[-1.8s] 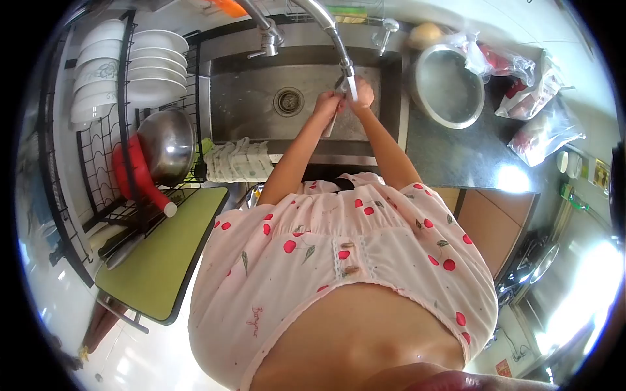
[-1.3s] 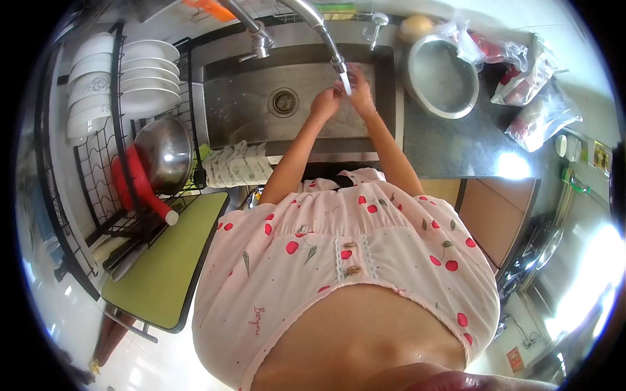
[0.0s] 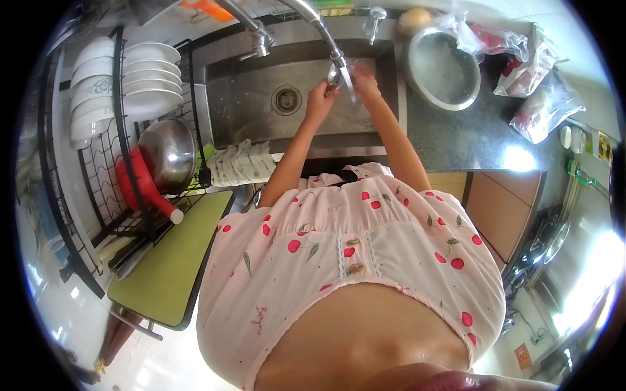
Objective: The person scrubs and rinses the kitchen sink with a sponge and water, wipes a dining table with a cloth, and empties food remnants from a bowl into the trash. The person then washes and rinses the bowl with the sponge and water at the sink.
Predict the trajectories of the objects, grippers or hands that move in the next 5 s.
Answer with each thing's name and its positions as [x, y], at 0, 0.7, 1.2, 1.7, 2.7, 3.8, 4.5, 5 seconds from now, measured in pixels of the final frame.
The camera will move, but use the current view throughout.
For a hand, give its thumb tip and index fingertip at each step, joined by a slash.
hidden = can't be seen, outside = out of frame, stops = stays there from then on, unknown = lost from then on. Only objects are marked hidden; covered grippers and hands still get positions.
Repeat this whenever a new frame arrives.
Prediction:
metal kitchen scissors: [333, 80] [338, 89] [299, 107] hidden hidden hidden hidden hidden
yellow and green sponge: [335, 7] [335, 7] [335, 7] [335, 7] [335, 7] [335, 7] [335, 7] [348, 45]
left hand: [334, 92]/[333, 85] [330, 107]/[325, 103] [255, 137]/[250, 133] [248, 148]/[248, 149] stops
right hand: [352, 65]/[352, 65] [350, 78]/[354, 76] [307, 95]/[302, 92] unknown

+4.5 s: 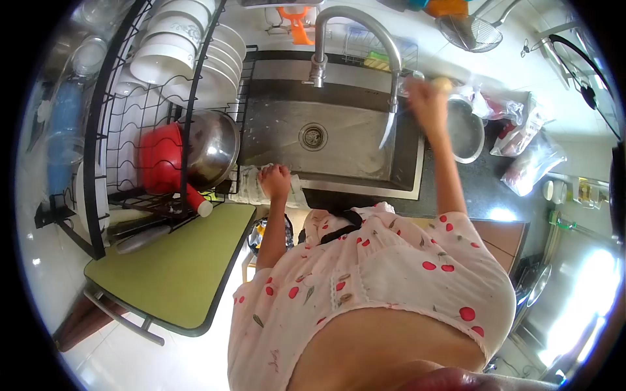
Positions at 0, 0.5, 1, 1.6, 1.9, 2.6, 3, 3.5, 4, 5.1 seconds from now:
yellow and green sponge: [379, 61] [383, 97] [386, 133] [380, 140] [378, 141] [378, 162] [384, 157] [381, 148] [299, 110] [264, 110]
white patterned dishcloth: [264, 187] [264, 187] [264, 187] [264, 187] [264, 187] [264, 187] [269, 188] [297, 189] [307, 189] [307, 189]
left hand: [282, 166]/[280, 171] [281, 167]/[279, 171] [281, 167]/[279, 172] [294, 128]/[293, 126] [300, 81]/[298, 89] [301, 70]/[299, 71] [275, 171]/[257, 161] [319, 186]/[311, 176] [266, 176]/[247, 177] [264, 176]/[245, 176]
right hand: [407, 83]/[408, 89] [398, 44]/[396, 44] [401, 128]/[388, 126] [396, 132]/[380, 131] [397, 128]/[377, 129] [377, 153]/[382, 160] [381, 150]/[378, 153] [378, 140]/[381, 143] [296, 113]/[300, 106] [261, 108]/[255, 108]

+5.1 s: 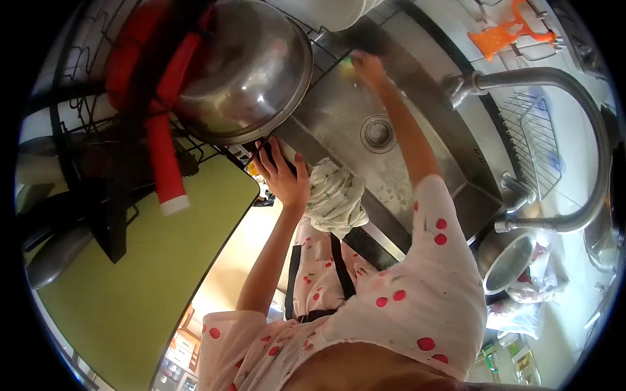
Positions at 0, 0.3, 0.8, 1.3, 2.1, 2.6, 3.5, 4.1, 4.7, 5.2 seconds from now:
yellow and green sponge: [351, 62] [367, 113] hidden hidden [319, 97] [424, 169] [449, 188] [450, 162] [379, 134] [338, 56]
right hand: [353, 61]/[346, 54] [368, 119]/[366, 115] [295, 90]/[295, 85] [314, 82]/[312, 75] [325, 100]/[318, 93] [423, 183]/[425, 179] [442, 187]/[455, 186] [444, 169]/[451, 165] [385, 134]/[380, 124] [341, 55]/[342, 48]

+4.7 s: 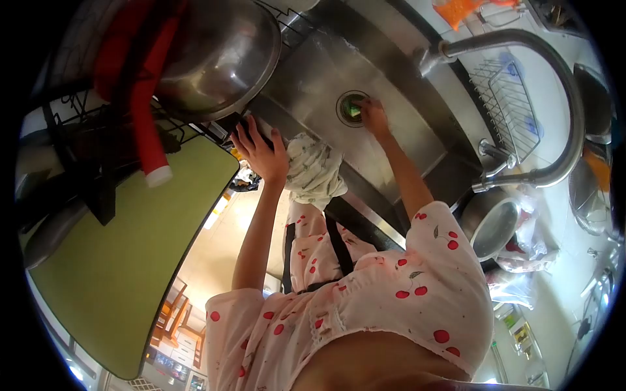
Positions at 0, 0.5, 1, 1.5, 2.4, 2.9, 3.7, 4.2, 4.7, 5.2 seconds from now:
yellow and green sponge: [355, 109] [312, 38] [380, 126] [353, 106] [456, 263] [398, 206] [288, 120] [347, 171] [392, 213] hidden
white patterned dishcloth: [314, 171] [314, 171] [314, 171] [314, 171] [415, 247] [415, 257] stops
left hand: [275, 131]/[251, 117] [273, 130]/[251, 117] [276, 131]/[254, 118] [277, 130]/[254, 118] [409, 294]/[425, 294] [271, 140]/[245, 131] [278, 134]/[249, 131] stops
right hand: [361, 108]/[355, 99] [315, 36]/[315, 30] [387, 137]/[391, 134] [347, 111]/[350, 111] [457, 277]/[466, 264] [396, 204]/[399, 192] [290, 127]/[281, 119] [261, 101]/[257, 94] [395, 219]/[395, 218] [410, 218]/[412, 212]

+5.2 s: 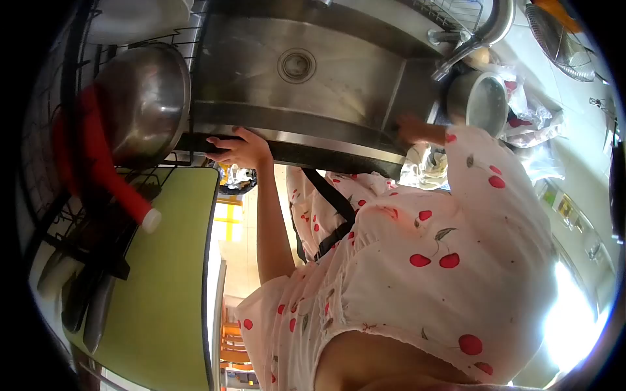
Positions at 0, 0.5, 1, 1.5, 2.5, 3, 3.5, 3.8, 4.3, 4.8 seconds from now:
yellow and green sponge: hidden hidden hidden [378, 74] [235, 28] [217, 17] [200, 6] [297, 15] [301, 22] [339, 35]
right hand: [400, 135]/[400, 129] [393, 125]/[392, 121] [388, 136]/[388, 132] [378, 77]/[383, 71] [236, 28]/[239, 27] [167, 74]/[173, 71] [204, 5]/[195, 7] [309, 14]/[299, 12] [302, 13]/[301, 11] [354, 26]/[344, 24]

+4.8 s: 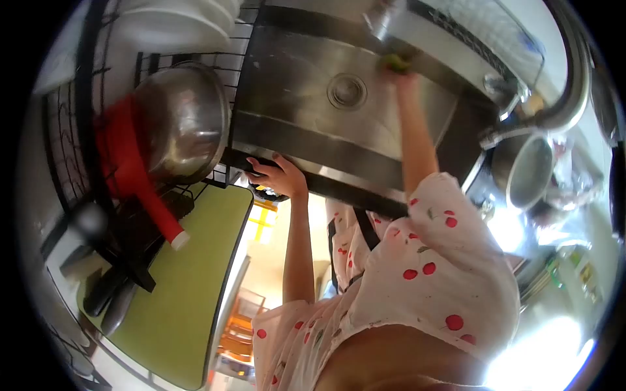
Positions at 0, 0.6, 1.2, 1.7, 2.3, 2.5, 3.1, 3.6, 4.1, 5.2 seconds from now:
yellow and green sponge: [395, 65] [436, 96] [384, 115] [327, 140] [401, 164] [302, 132] [392, 156] [375, 139] [257, 51] [410, 147]
right hand: [412, 57]/[402, 54] [437, 106]/[439, 101] [420, 178]/[422, 177] [319, 144]/[321, 145] [400, 173]/[398, 170] [301, 141]/[304, 140] [400, 149]/[395, 147] [389, 150]/[375, 145] [265, 62]/[260, 57] [414, 152]/[407, 143]

